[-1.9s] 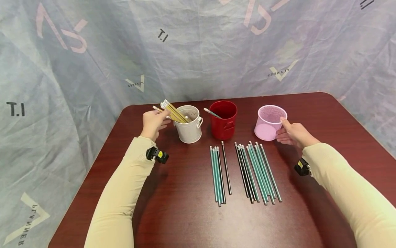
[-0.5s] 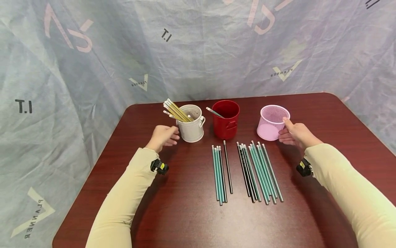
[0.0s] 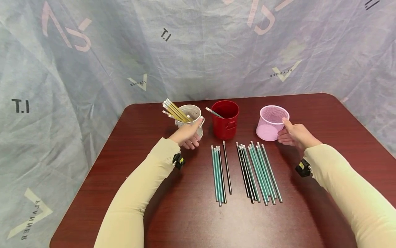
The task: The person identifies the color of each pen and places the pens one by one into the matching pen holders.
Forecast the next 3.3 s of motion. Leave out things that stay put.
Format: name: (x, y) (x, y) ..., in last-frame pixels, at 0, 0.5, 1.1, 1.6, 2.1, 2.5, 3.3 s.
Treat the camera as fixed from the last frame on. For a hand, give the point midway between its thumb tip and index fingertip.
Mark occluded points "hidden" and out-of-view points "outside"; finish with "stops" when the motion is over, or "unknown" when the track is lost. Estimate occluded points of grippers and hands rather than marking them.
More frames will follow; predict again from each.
green pencil: (272, 173) (272, 173) (272, 173) (272, 173) (271, 173) (277, 172) (269, 108)
left hand: (201, 130) (196, 130) (186, 130) (190, 132) (184, 130) stops
right hand: (281, 127) (281, 127) (281, 135) (275, 155) (268, 157) (268, 157) (271, 99)

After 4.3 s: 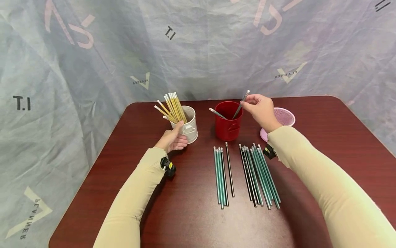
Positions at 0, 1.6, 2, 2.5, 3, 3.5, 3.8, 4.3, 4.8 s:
green pencil: (270, 174) (269, 174) (270, 171) (258, 104) (243, 93) (235, 111) (236, 115) stops

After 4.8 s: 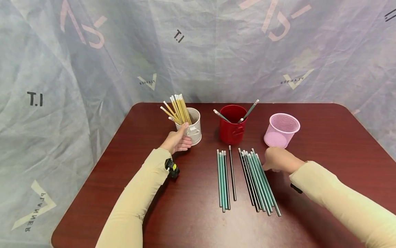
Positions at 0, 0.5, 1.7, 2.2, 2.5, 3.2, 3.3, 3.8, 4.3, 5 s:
green pencil: (268, 185) (275, 185) (261, 101) (251, 113) (248, 118) stops
green pencil: hidden (263, 177) (263, 177) (263, 177) (263, 177) (263, 177) (263, 177) (262, 177) (264, 164) (264, 99)
right hand: (269, 167) (269, 171) (266, 98) (253, 113) (248, 118) (251, 132) (254, 146) (260, 167) (255, 153) (269, 93)

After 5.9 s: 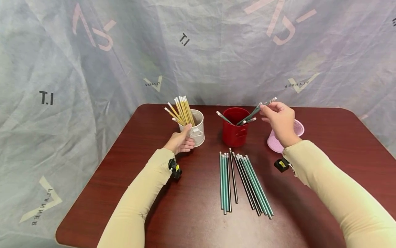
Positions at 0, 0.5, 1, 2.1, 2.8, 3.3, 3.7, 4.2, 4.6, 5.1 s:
green pencil: (257, 111) (254, 115) (253, 117) (249, 118) stops
green pencil: (260, 185) (260, 185) (260, 185) (259, 184) (271, 174) (262, 155) (260, 115) (263, 100) (257, 99) (255, 105)
right hand: (263, 106) (258, 111) (257, 114) (255, 171) (254, 164) (254, 141) (260, 109) (266, 94) (260, 91) (258, 96)

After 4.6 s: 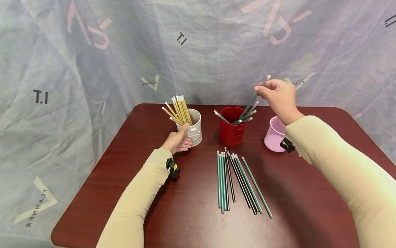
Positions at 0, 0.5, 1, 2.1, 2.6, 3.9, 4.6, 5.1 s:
green pencil: (254, 99) (252, 104) (247, 114) (246, 116) (246, 116) hidden hidden hidden
green pencil: (257, 187) (257, 187) (257, 187) (257, 187) (255, 185) (269, 108) (256, 115) (248, 117)
right hand: (257, 90) (255, 95) (249, 111) (259, 120) (253, 173) (277, 105) (257, 116) (248, 122)

